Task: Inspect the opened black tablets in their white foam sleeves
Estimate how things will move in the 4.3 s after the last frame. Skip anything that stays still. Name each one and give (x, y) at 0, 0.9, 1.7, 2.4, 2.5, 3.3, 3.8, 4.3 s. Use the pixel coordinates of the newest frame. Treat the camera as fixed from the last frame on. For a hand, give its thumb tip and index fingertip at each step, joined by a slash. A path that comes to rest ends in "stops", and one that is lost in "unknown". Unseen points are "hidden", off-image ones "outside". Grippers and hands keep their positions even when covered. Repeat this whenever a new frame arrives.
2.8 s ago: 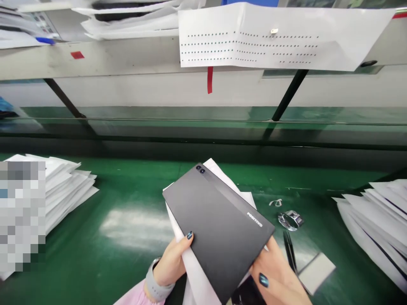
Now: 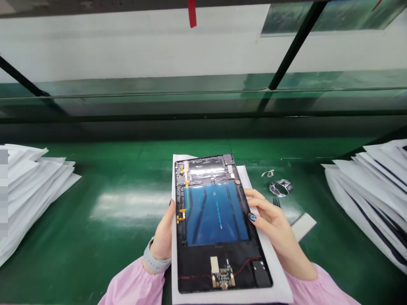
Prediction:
black tablet: (218, 222) (213, 225) (222, 222) (226, 220) (226, 221) (229, 227) (227, 222) (228, 222)
white foam sleeve: (270, 258) (273, 261) (262, 228) (270, 236) (271, 237) (274, 208) (268, 205) (270, 236)
left hand: (180, 202)/(201, 201) (179, 204)/(191, 208) (188, 209)/(205, 211) (197, 223)/(199, 208) (197, 222)/(200, 207) (195, 224)/(199, 209) (195, 220)/(198, 204) (195, 216)/(197, 198)
right hand: (248, 213)/(242, 209) (258, 193)/(245, 196) (248, 205)/(244, 193) (253, 206)/(248, 192) (252, 205)/(248, 192) (264, 221)/(252, 200) (254, 207)/(249, 192) (252, 203)/(244, 190)

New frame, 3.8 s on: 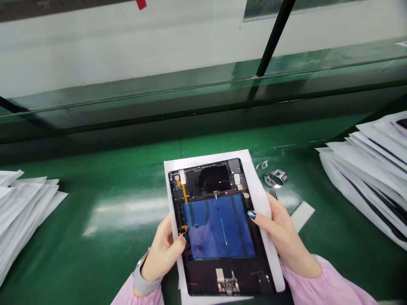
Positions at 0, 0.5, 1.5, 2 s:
white foam sleeve: (261, 203) (266, 237) (264, 242) (267, 249)
left hand: (186, 230)/(189, 211) (186, 225)/(188, 203) (180, 209)/(171, 190) (184, 207)/(181, 193)
right hand: (246, 207)/(241, 191) (244, 204)/(237, 189) (243, 201)/(238, 194) (242, 201)/(235, 183)

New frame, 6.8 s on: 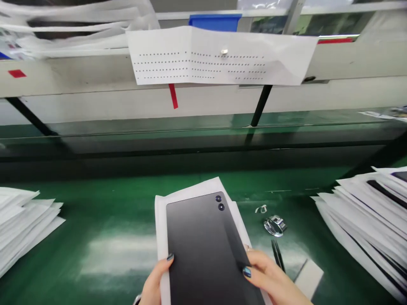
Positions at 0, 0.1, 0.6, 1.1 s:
black tablet: (207, 252) (209, 255) (215, 270) (200, 259)
white foam sleeve: (162, 237) (163, 242) (168, 258) outside
left hand: (177, 259)/(180, 266) (176, 256)/(181, 259) (183, 260)/(184, 264) (172, 244)/(184, 243)
right hand: (244, 266)/(238, 267) (247, 260)/(239, 259) (241, 257)/(233, 265) (265, 262)/(250, 270)

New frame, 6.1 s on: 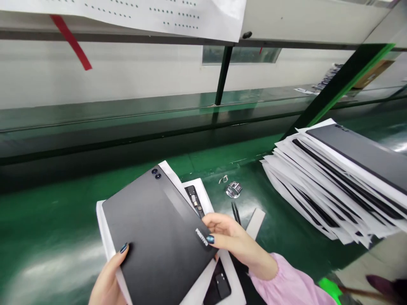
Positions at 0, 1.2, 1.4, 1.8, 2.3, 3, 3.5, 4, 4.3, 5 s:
black tablet: (159, 241) (153, 242) (152, 243) (153, 242) (165, 250) (174, 261) (176, 257) (180, 257) (182, 260) (182, 253)
white foam sleeve: hidden (114, 293) (117, 291) (119, 293) (215, 250) (209, 228) (211, 223) (217, 223) (221, 220) (215, 221)
right hand: (204, 242)/(203, 236) (188, 265)/(174, 279) (187, 266)/(170, 282) (188, 265)/(181, 264) (195, 232)/(194, 233) (196, 235)/(192, 228) (201, 234)/(198, 228) (208, 244)/(200, 225) (217, 258)/(199, 229) (201, 229)/(195, 225)

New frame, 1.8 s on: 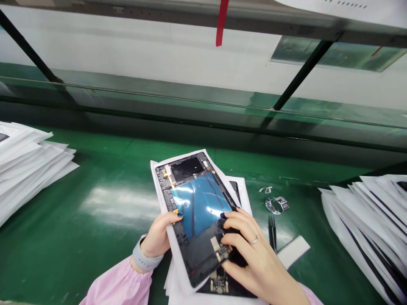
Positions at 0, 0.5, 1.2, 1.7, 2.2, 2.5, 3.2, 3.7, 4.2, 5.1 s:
black tablet: (198, 213) (208, 225) (216, 238) (218, 236) (219, 238) (221, 242) (220, 235) (222, 232) (220, 236) (221, 235)
white foam sleeve: (173, 237) (260, 251) (257, 228) (260, 225) (265, 228) (270, 228) (261, 225) (264, 242) (258, 250) (258, 248)
left hand: (186, 216)/(186, 215) (183, 219)/(178, 220) (184, 210)/(197, 217) (183, 206)/(190, 202) (177, 211)/(184, 208) (177, 213)/(184, 212) (181, 207)/(185, 213) (189, 203)/(187, 192) (192, 201)/(184, 186) (187, 200)/(186, 191)
right hand: (228, 248)/(224, 244) (246, 225)/(239, 225) (248, 228)/(235, 219) (247, 230)/(241, 222) (255, 241)/(241, 221) (271, 260)/(241, 224) (249, 225)/(238, 218) (249, 218)/(243, 200) (245, 214)/(242, 202) (278, 207)/(275, 201)

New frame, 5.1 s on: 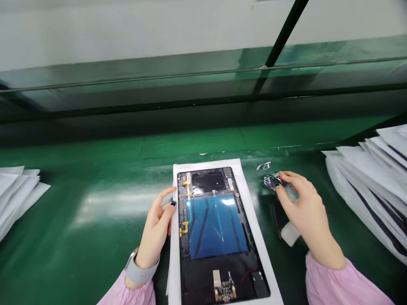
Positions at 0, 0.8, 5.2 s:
left hand: (174, 202)/(174, 190) (175, 201)/(173, 190) (106, 214)/(204, 192)

